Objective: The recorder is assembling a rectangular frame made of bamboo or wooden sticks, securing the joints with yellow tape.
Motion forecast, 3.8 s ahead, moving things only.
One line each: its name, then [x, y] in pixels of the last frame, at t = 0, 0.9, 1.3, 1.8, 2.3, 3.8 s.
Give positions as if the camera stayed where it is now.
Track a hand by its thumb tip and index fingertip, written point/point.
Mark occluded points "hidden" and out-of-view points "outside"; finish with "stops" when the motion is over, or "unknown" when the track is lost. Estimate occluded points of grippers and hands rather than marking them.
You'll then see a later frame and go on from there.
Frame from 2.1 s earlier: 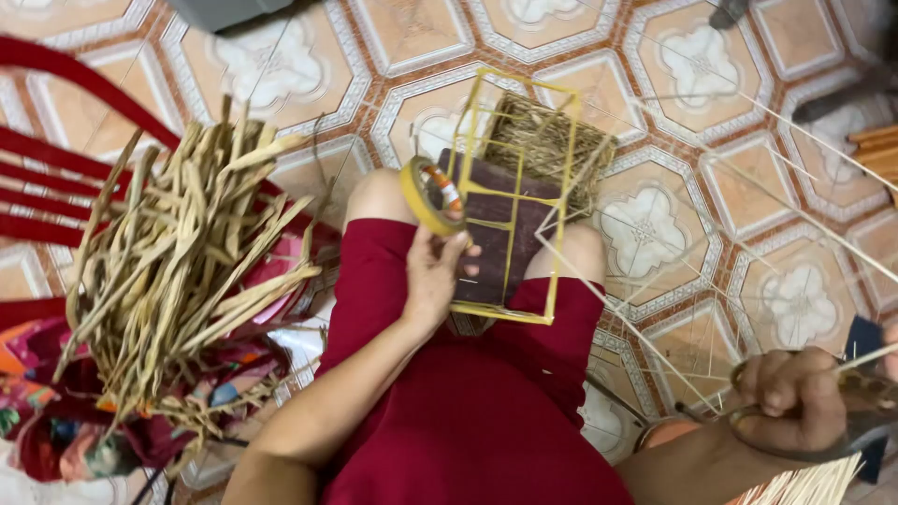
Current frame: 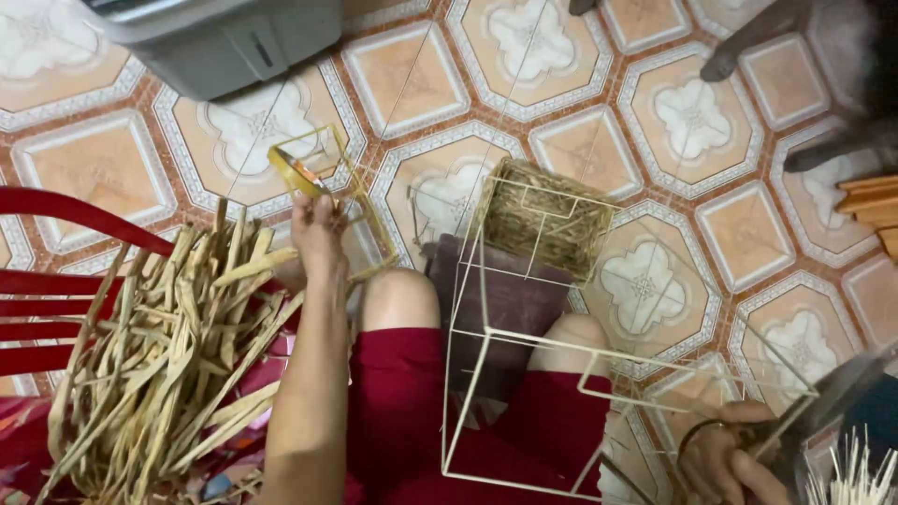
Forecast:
small yellow-taped wire frame: [337, 203] [338, 243] stops
large white wire frame: [589, 351] [569, 437] [547, 433] outside stops
yellow tape roll: [302, 177] [393, 395] [371, 417] outside outside outside
large dark scissors: [779, 435] outside outside outside outside hidden
left hand: [325, 197]/[318, 189] [421, 439]/[419, 407] [401, 456]/[399, 432] outside outside outside
right hand: [742, 464]/[726, 414] outside/[693, 490] outside/[654, 499] outside outside outside

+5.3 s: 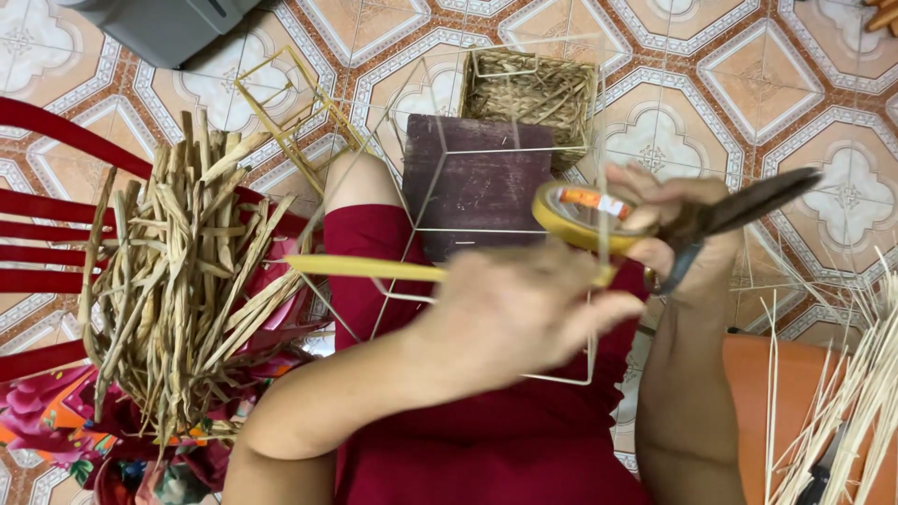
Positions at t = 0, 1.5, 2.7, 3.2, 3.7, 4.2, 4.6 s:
large white wire frame: [470, 224] [481, 191] [498, 194] [501, 193] [488, 197] [508, 201] [474, 288]
yellow tape roll: [589, 217] [804, 239] [685, 201] [688, 208] [682, 206] [812, 218] [749, 333]
large dark scissors: [709, 222] [829, 264] [764, 192] [761, 194] [755, 195] outside [880, 315]
left hand: [609, 303]/[579, 281] [309, 180]/[311, 181] [382, 164]/[365, 160] [490, 171]/[499, 159] [661, 183]/[664, 176] [685, 206]/[610, 202] [592, 321]/[542, 275]
right hand: [633, 247]/[643, 196] [780, 245]/[768, 236] [704, 197]/[738, 177] [699, 198]/[732, 178] [701, 190]/[726, 176] outside/[889, 183] outside

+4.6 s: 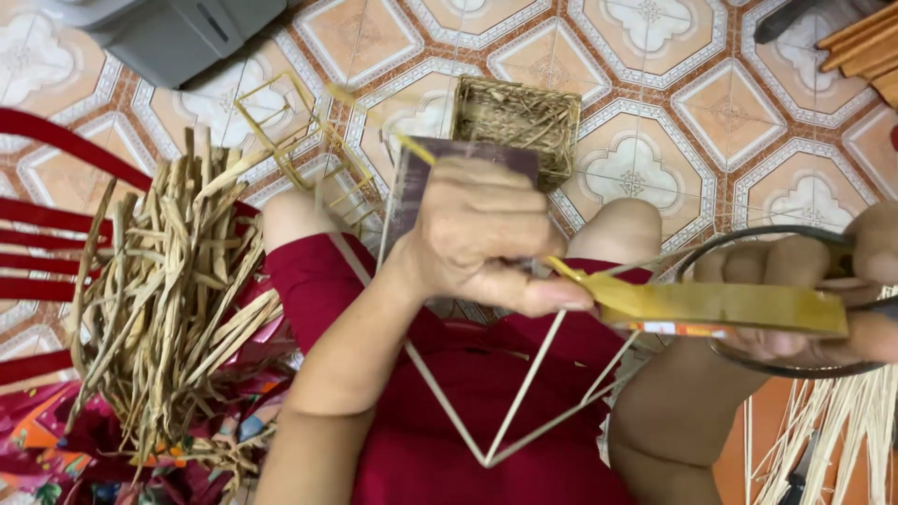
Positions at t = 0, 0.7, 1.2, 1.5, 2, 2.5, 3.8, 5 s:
large white wire frame: [477, 267] [499, 230] [493, 230] [508, 232] [499, 232] [489, 205] [491, 200] [481, 185]
yellow tape roll: [730, 311] [539, 300] [677, 268] [738, 253] [675, 234] [624, 230] [449, 179] [709, 183]
large dark scissors: [842, 288] [688, 267] [802, 255] [851, 249] [772, 219] [713, 221] [458, 139] [792, 157]
left hand: [585, 297]/[539, 261] [436, 294]/[441, 276] [386, 305]/[380, 294] [380, 308]/[381, 296] [386, 298]/[387, 284] [589, 260]/[590, 245] [351, 171]/[350, 185] [324, 195]/[325, 197]
right hand: [887, 334]/[856, 277] [633, 314]/[616, 258] unknown

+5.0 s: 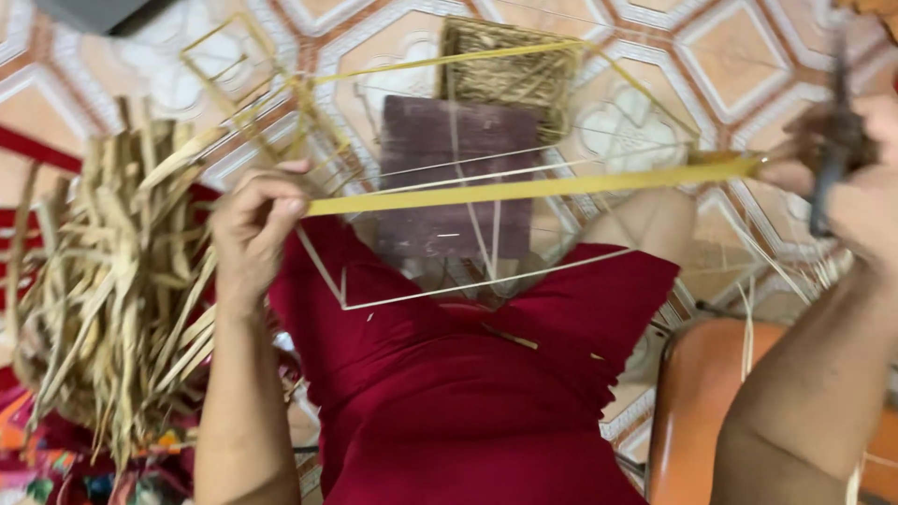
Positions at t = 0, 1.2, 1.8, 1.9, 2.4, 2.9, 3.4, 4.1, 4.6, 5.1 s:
large white wire frame: [484, 175] [490, 171] [473, 171] [484, 151] [484, 110] [497, 126] [490, 127] [488, 111] [485, 121] [474, 119]
yellow tape roll: [737, 166] [656, 159] [658, 172] [658, 175] [718, 101] [497, 183] [464, 184] [459, 181] [473, 196] [633, 189]
large dark scissors: [835, 140] [741, 135] [719, 170] [751, 142] [785, 70] [519, 93] [846, 199] [719, 375] [722, 380] [724, 385]
left hand: [303, 196]/[305, 197] [488, 178]/[459, 183] [678, 147]/[659, 161] [692, 117]/[673, 151] [636, 130]/[620, 165] [422, 190]/[443, 216] [388, 206]/[408, 222] [380, 201]/[404, 212] [400, 214]/[428, 235] [419, 235]/[433, 267]
right hand: [758, 186]/[786, 158] [693, 129]/[705, 123] [711, 149]/[713, 145] [749, 128]/[725, 119] [737, 120]/[779, 26] [480, 190]/[500, 123] [754, 183]/[796, 162] [721, 408]/[751, 381] [507, 254]/[504, 165] [613, 236]/[585, 174]

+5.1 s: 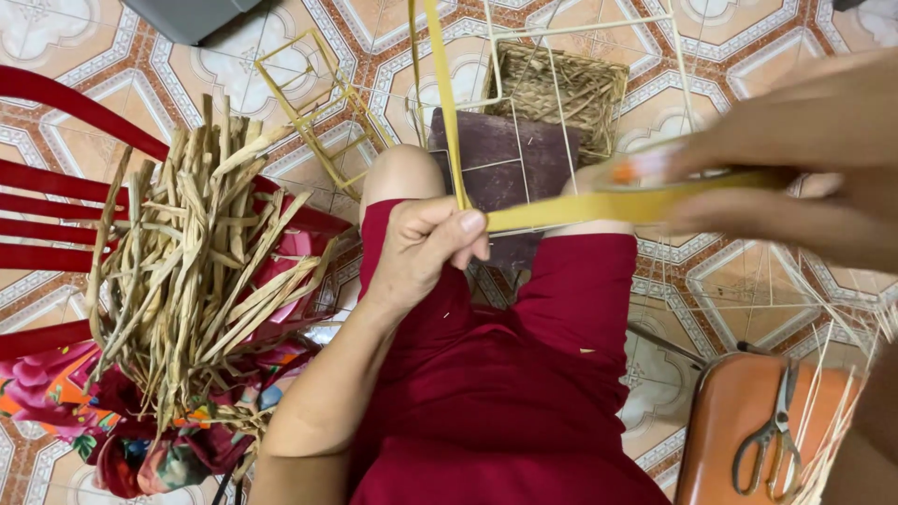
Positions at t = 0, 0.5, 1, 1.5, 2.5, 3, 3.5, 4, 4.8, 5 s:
large white wire frame: [540, 105] [555, 104] [549, 93] [435, 106] hidden hidden [377, 51] [508, 120] [534, 151] [528, 149]
yellow tape roll: [695, 185] [744, 186] [625, 176] [508, 118] hidden hidden [259, 14] [446, 90] [447, 186] [442, 177]
purple wooden stool: [502, 182] [502, 182] [502, 182] [502, 182] [514, 152] [534, 108] [522, 149] [519, 185] stops
left hand: [475, 213]/[483, 247] [473, 236]/[481, 258] [568, 236]/[590, 195] [567, 146]/[562, 127] unknown
right hand: [669, 231]/[645, 169] [717, 199]/[734, 171] [682, 201]/[654, 186] [602, 150]/[560, 146] [559, 165]/[564, 174] [574, 124]/[584, 124] [516, 240]/[515, 204] [655, 212]/[652, 197] [482, 196]/[469, 164] [461, 202]/[462, 197]

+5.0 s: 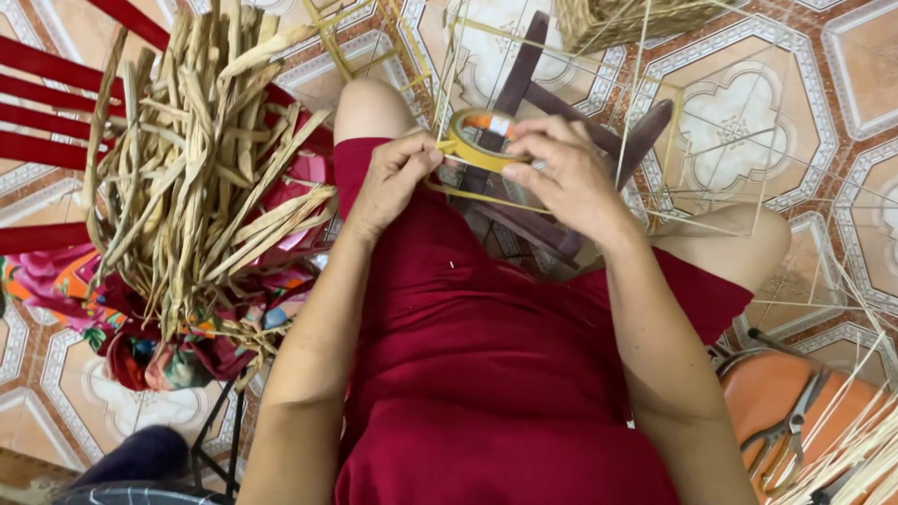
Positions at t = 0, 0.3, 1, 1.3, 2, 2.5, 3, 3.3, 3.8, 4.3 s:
large white wire frame: [596, 119] [590, 105] [594, 99] [597, 103] [608, 124] [605, 122] [606, 123] [604, 125] [601, 123] [586, 106]
yellow tape roll: [488, 139] [493, 134] [491, 133] [557, 161] [761, 213] [764, 228] [767, 226] [766, 226] [765, 231] [756, 236]
left hand: [437, 154]/[447, 165] [436, 138]/[433, 127] [445, 132]/[438, 125] [441, 138]/[440, 129] [440, 138]/[447, 134] [440, 135]/[443, 134] [452, 146]/[448, 133] [457, 137]/[459, 131] [567, 187]/[585, 176] [684, 233]/[694, 218]
right hand: [506, 171]/[506, 164] [501, 140]/[510, 143] [488, 122]/[486, 133] [547, 155]/[538, 153] [737, 243]/[748, 237] [724, 244]/[750, 242] [723, 236]/[742, 236] [726, 236]/[743, 240] [726, 232]/[739, 243] [716, 231]/[737, 239]

